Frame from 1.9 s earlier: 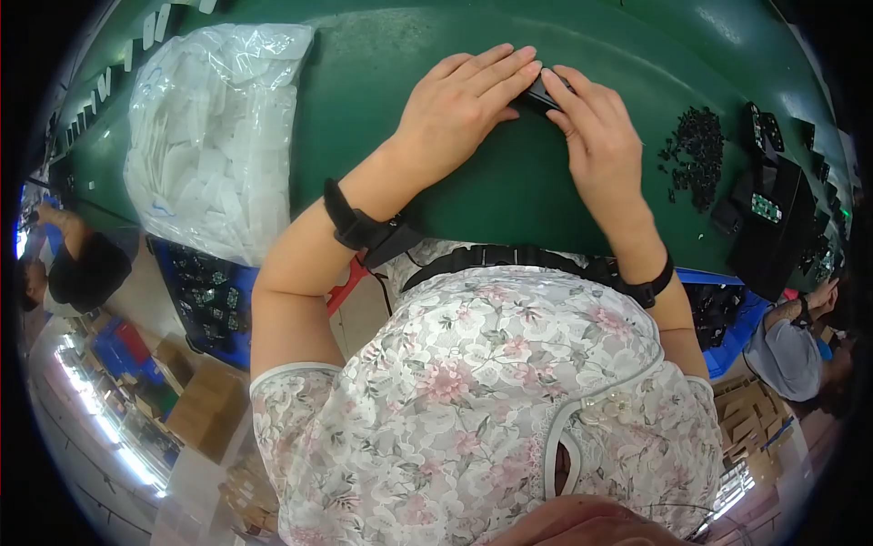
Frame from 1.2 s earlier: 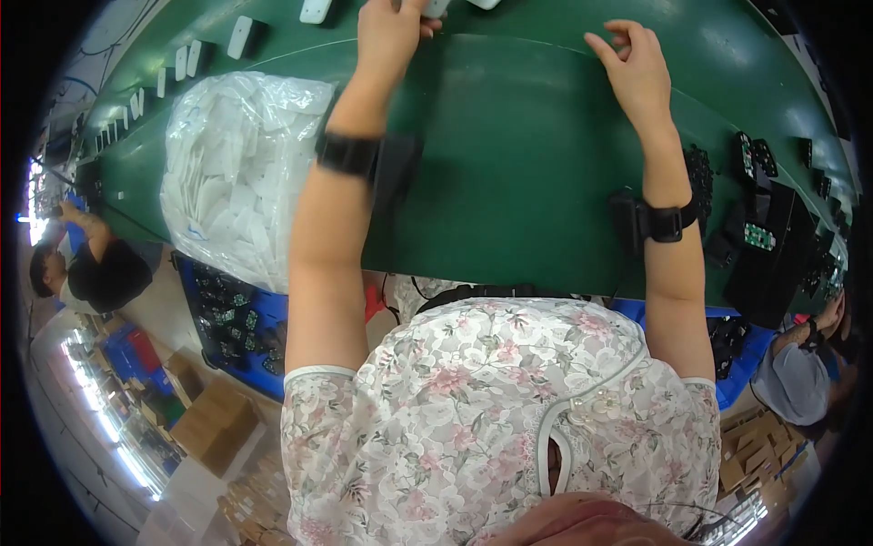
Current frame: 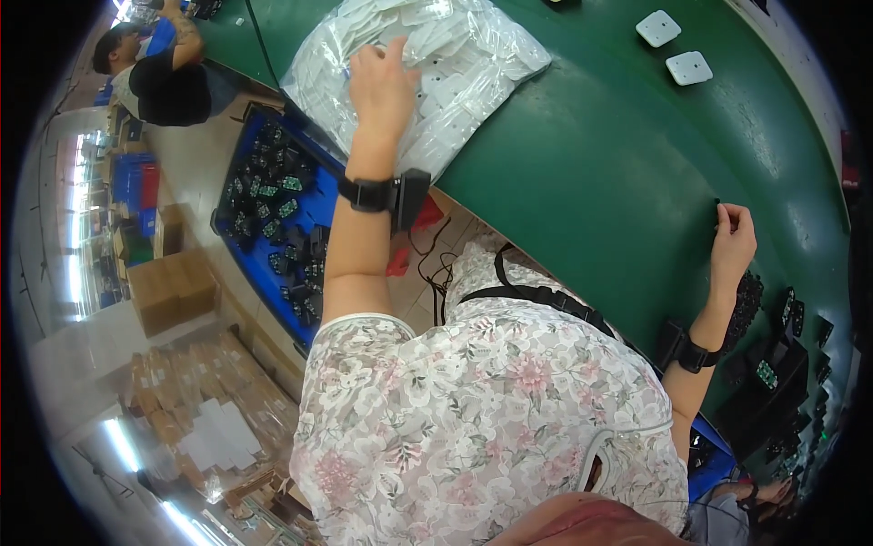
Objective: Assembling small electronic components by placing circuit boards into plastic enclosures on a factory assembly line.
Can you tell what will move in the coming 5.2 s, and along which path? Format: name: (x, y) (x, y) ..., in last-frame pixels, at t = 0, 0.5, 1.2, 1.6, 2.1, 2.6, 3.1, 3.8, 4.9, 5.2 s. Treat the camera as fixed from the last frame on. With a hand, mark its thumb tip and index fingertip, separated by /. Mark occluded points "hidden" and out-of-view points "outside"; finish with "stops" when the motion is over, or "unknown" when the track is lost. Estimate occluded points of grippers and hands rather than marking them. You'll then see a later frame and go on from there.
white plastic lid: hidden hidden hidden hidden (666, 201) (664, 216) (673, 213) (674, 235) (672, 164) (658, 190)
black plastic enclosure: (787, 306) (787, 306) (787, 306) (787, 306) (787, 306) (787, 306) (787, 306) (787, 306) (743, 204) (722, 204)
small black pin: (718, 202) (711, 202) (674, 188) (659, 184) (661, 211) (657, 218) (652, 217) hidden (665, 156) (654, 191)
left hand: (407, 66)/(400, 45) (416, 79)/(419, 46) (421, 91)/(422, 64) (397, 54)/(390, 40) (638, 204)/(665, 202) (639, 218)/(657, 203) (651, 219)/(652, 205) (654, 226)/(662, 212) (641, 168)/(667, 136) (626, 188)/(660, 163)
right hand: (723, 205)/(726, 208) (717, 206)/(720, 208) (682, 194)/(682, 195) (668, 190)/(665, 189) (670, 213)/(667, 218) (664, 232)/(671, 231) (660, 225)/(664, 225) (661, 238)/(673, 239) (732, 190)/(732, 179) (726, 197)/(740, 185)

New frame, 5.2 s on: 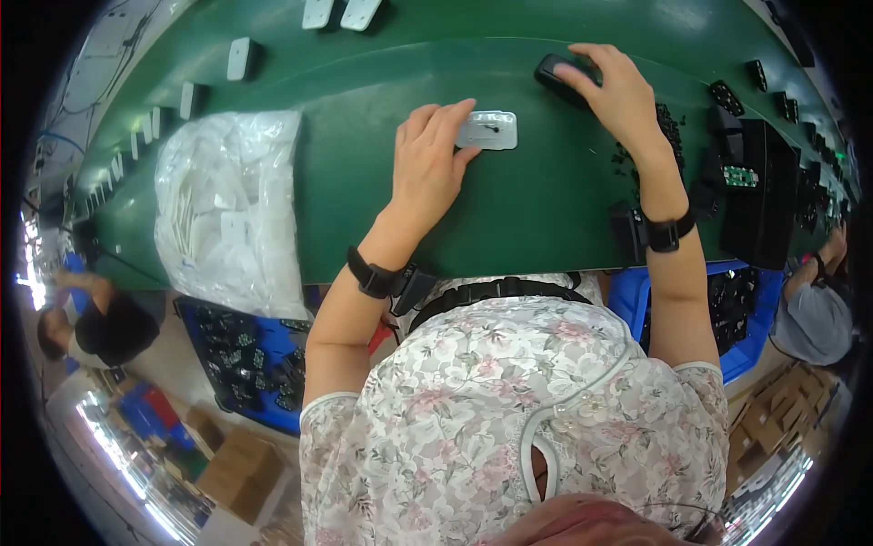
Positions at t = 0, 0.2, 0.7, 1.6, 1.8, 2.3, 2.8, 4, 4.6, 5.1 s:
white plastic lid: (486, 130) (490, 127) hidden hidden hidden outside stops
black plastic enclosure: (565, 78) (555, 76) (496, 128) hidden hidden hidden hidden hidden hidden hidden
white plastic lid: hidden hidden hidden hidden hidden hidden hidden (512, 173) (510, 142) (512, 139)
small black pin: hidden hidden hidden hidden hidden hidden (649, 89) (507, 145) stops
left hand: (469, 148)/(471, 102) (476, 144)/(475, 99) (454, 138)/(482, 111) outside outside (279, 148)/(265, 150) (262, 166)/(232, 163) (497, 154)/(499, 144) (498, 155)/(490, 133) (502, 159)/(495, 136)
right hand: (571, 63)/(578, 39) (558, 90)/(564, 58) (515, 136)/(499, 107) (664, 100)/(668, 91) (651, 97)/(659, 96) (676, 80)/(676, 80) (656, 90)/(652, 86) (520, 146)/(518, 138) (526, 151)/(534, 152) (518, 156)/(527, 158)

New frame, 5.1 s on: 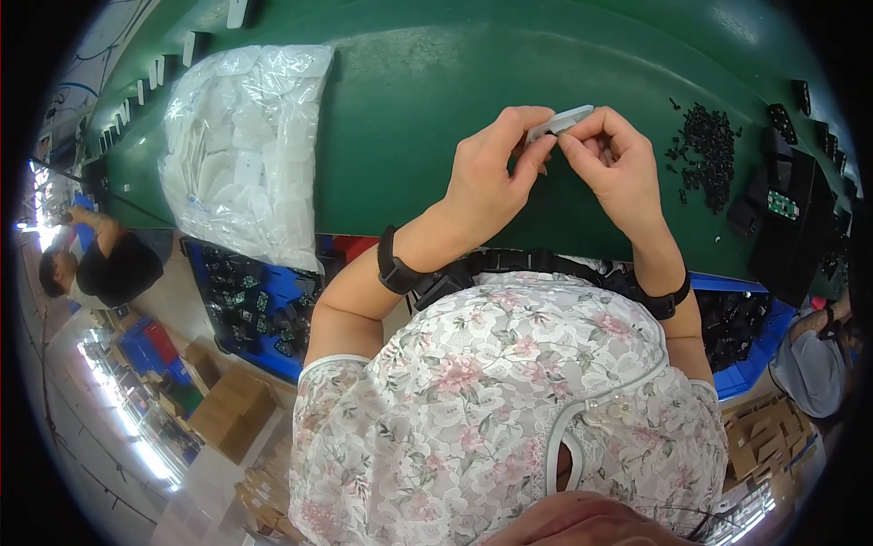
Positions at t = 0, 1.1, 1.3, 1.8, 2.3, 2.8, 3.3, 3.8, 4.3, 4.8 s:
white plastic lid: (561, 123) (556, 131) (561, 141) (565, 145) (493, 77) (503, 86) (539, 99) (540, 90) hidden hidden
black plastic enclosure: (780, 123) (780, 123) (780, 123) (780, 123) (780, 123) (790, 140) (638, 63) (626, 105) (543, 95) (543, 100)
small black pin: (551, 134) (548, 136) (550, 143) (520, 102) (493, 70) (503, 79) (546, 99) (546, 89) hidden hidden
left hand: (547, 141)/(544, 116) (542, 141)/(534, 118) (548, 149)/(542, 124) (551, 150)/(551, 120) (483, 39)/(490, 41) (516, 119)/(488, 54) (515, 113)/(530, 72) (520, 102)/(532, 66) (493, 91)/(528, 62) (486, 112)/(530, 80)
right hand: (563, 141)/(571, 145) (563, 139)/(587, 106) (562, 150)/(569, 128) (563, 156)/(576, 145) (786, 60)/(796, 70) (775, 134)/(786, 126) (621, 73)/(634, 24) (647, 115)/(624, 77) (566, 112)/(551, 71) (568, 116)/(542, 77)

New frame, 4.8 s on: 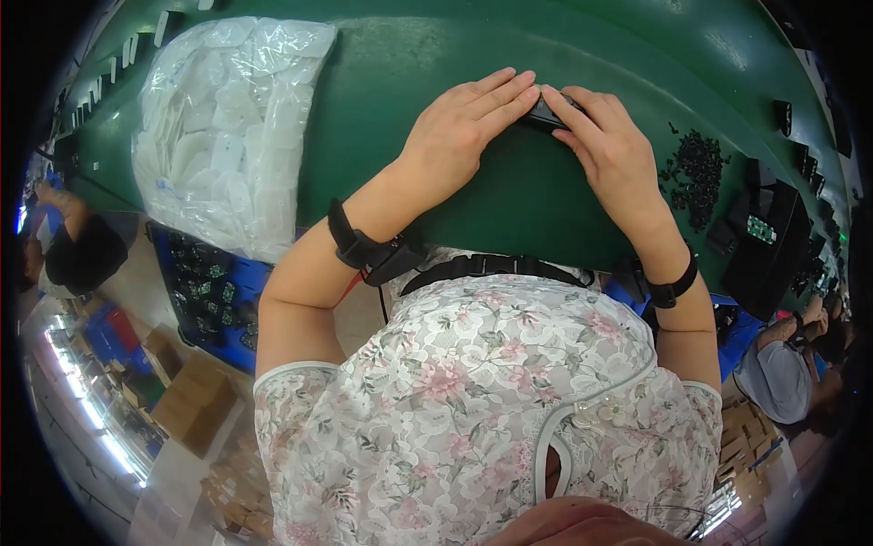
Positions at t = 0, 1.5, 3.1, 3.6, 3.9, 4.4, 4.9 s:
white plastic lid: hidden hidden (623, 71) outside outside outside outside
black plastic enclosure: (548, 113) (559, 89) (620, 80) hidden hidden hidden hidden
small black pin: hidden hidden hidden hidden (645, 153) (652, 120) (619, 118)
left hand: (484, 117)/(534, 90) (524, 101)/(534, 63) (610, 71)/(588, 59) outside outside (290, 78)/(284, 74) (259, 112)/(238, 92)
right hand: (567, 131)/(548, 89) (567, 86)/(558, 46) (660, 62)/(633, 37) (683, 153)/(686, 142) (653, 158)/(662, 157) (655, 135)/(654, 127) (627, 118)/(624, 110)

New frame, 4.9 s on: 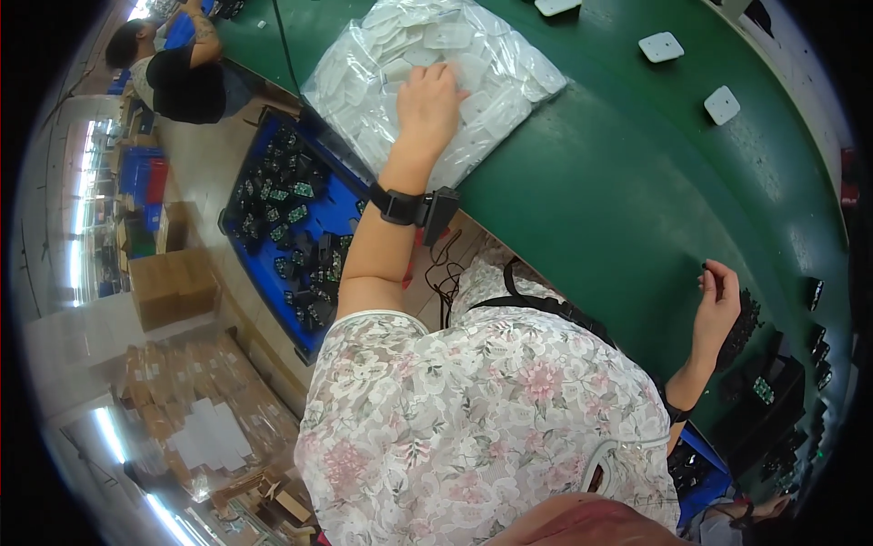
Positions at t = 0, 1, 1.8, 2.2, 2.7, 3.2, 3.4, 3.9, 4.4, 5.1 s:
white plastic lid: hidden (654, 206) (696, 246) (699, 245) (698, 245) (692, 266) (703, 259) (684, 212) (702, 224) hidden
black plastic enclosure: (814, 293) (814, 293) (814, 293) (814, 293) (814, 293) (814, 293) (813, 290) (811, 286) (756, 234) (701, 227)
small black pin: (705, 265) (682, 230) (681, 242) (674, 248) (673, 243) (677, 245) (679, 246) (668, 197) (690, 218) hidden
left hand: (459, 91)/(456, 63) (630, 192)/(639, 181) (670, 238)/(679, 222) (668, 245)/(680, 226) (671, 245)/(679, 227) (669, 256)/(675, 247) (667, 233)/(674, 210) (677, 179)/(675, 163) (661, 214)/(693, 197) (653, 194)/(693, 201)
right hand: (710, 268)/(711, 261) (691, 235)/(688, 232) (687, 256)/(692, 256) (682, 259)/(685, 262) (679, 253)/(684, 257) (674, 265)/(685, 264) (683, 257)/(694, 257) (807, 276)/(822, 282) (746, 236)/(760, 221) (692, 241)/(704, 216)

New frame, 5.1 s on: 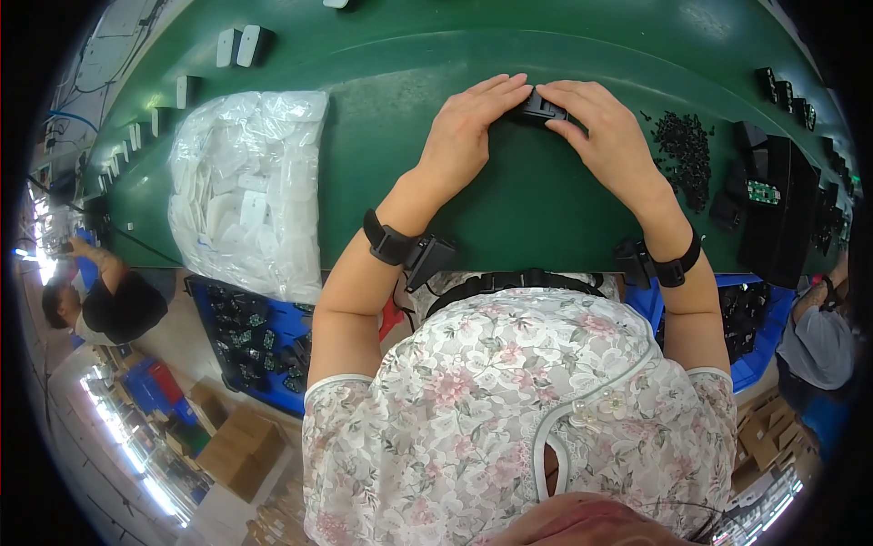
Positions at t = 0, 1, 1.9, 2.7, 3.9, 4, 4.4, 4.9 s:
black plastic enclosure: (542, 106) hidden hidden outside hidden hidden hidden hidden
white plastic lid: hidden hidden hidden hidden (516, 145) (508, 136) (516, 122) (514, 133)
small black pin: hidden hidden hidden (603, 76) (505, 135) (509, 130) (509, 129) (509, 139)
left hand: (483, 114)/(524, 85) outside (268, 178)/(267, 166) (238, 196)/(233, 192) (497, 143)/(500, 133) (497, 140)/(498, 119) (497, 137)/(493, 119) (499, 140)/(487, 132)
right hand: (555, 121)/(546, 88) (704, 110)/(715, 100) (665, 87)/(661, 79) (603, 64)/(601, 60) (524, 137)/(523, 130) (527, 139)/(531, 136) (523, 136)/(530, 136) (531, 132)/(552, 99)

